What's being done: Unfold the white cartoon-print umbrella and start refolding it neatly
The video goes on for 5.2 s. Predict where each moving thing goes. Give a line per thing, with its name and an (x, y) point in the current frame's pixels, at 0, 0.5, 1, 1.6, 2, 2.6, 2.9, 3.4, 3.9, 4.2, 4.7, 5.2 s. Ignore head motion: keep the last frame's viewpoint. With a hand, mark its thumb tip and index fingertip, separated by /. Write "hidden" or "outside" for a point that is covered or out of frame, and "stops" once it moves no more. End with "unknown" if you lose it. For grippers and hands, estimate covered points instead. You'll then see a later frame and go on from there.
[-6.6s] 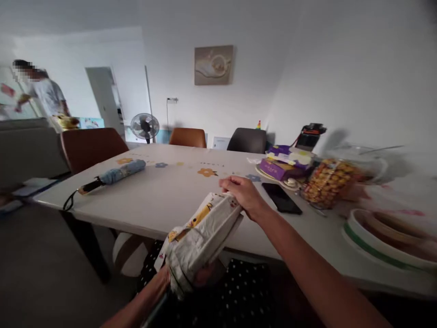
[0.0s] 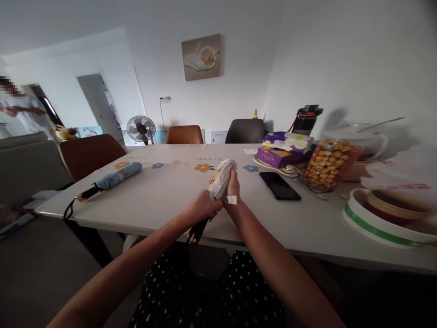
white cartoon-print umbrella: (216, 191) (218, 191) (210, 191) (203, 186) (200, 185) (202, 185) (209, 185) (210, 182) (210, 185) (212, 185) (208, 177) (210, 182)
left hand: (222, 204)/(218, 202) (222, 204)/(213, 198) (214, 192)/(214, 198) (204, 188)/(203, 197) (200, 187)/(200, 195) (198, 189)/(200, 199) (207, 198)/(206, 191) (209, 205)/(200, 189) (204, 208)/(200, 187) (205, 208)/(199, 187) (204, 200)/(197, 178) (203, 180)/(213, 192)

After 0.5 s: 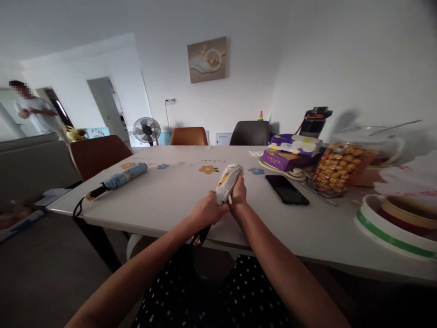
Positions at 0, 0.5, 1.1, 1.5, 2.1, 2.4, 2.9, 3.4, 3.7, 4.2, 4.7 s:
white cartoon-print umbrella: (223, 193) (215, 193) (208, 188) (205, 187) (207, 187) (214, 187) (215, 184) (216, 187) (217, 187) (213, 180) (215, 185)
left hand: (227, 206)/(218, 200) (219, 194)/(219, 201) (209, 190)/(208, 199) (205, 189)/(205, 197) (203, 192)/(205, 201) (213, 201)/(211, 194) (214, 207)/(205, 191) (209, 211)/(205, 189) (210, 210)/(204, 189) (209, 203)/(202, 180) (209, 183)/(218, 195)

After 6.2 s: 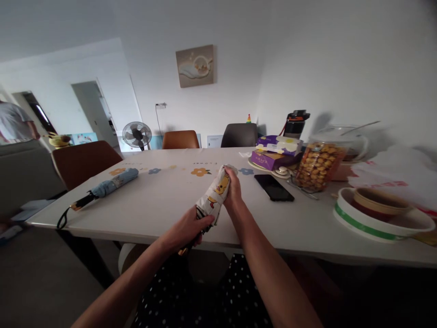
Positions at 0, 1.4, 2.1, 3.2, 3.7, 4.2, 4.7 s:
white cartoon-print umbrella: (212, 198) (208, 182) (206, 182) (203, 181) (210, 182) (209, 180) (205, 176)
left hand: (216, 215)/(211, 216) (193, 197)/(194, 185) (191, 197)/(191, 186) (193, 197)/(189, 189) (194, 198)/(193, 187) (195, 199)/(192, 198) (197, 194)/(194, 198)

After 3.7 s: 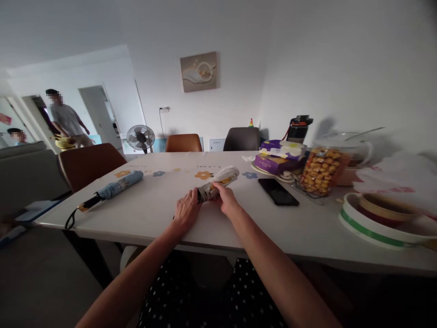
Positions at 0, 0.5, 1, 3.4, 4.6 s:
white cartoon-print umbrella: (215, 186) (214, 184) (210, 180) (218, 177) (208, 170)
left hand: (199, 202)/(198, 191) (200, 202)/(197, 202) (203, 198)/(200, 201) (200, 197)/(208, 182) (189, 188)/(185, 185)
right hand: (213, 183)/(213, 184) (214, 182)/(213, 184) (215, 184)/(214, 183) (217, 176)/(215, 179) (235, 181)/(230, 181)

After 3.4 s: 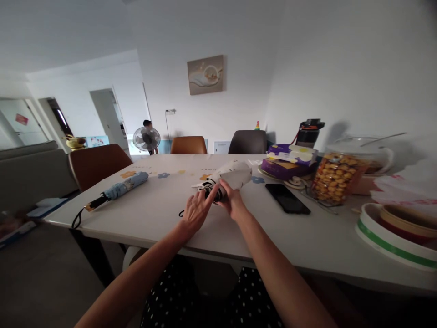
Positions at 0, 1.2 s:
white cartoon-print umbrella: (224, 181) (214, 173)
left hand: (206, 201)/(214, 186) (195, 192)/(190, 188)
right hand: (223, 179)/(221, 183) (242, 185)/(237, 186)

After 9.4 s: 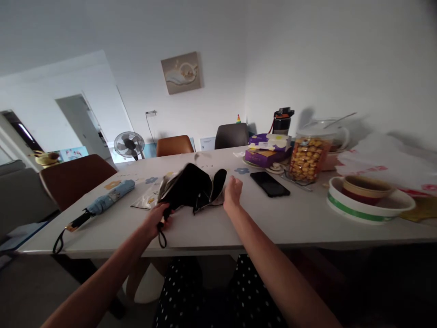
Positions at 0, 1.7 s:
left hand: (166, 202)/(167, 204) (195, 196)/(195, 199)
right hand: (234, 176)/(231, 176) (194, 175)/(198, 175)

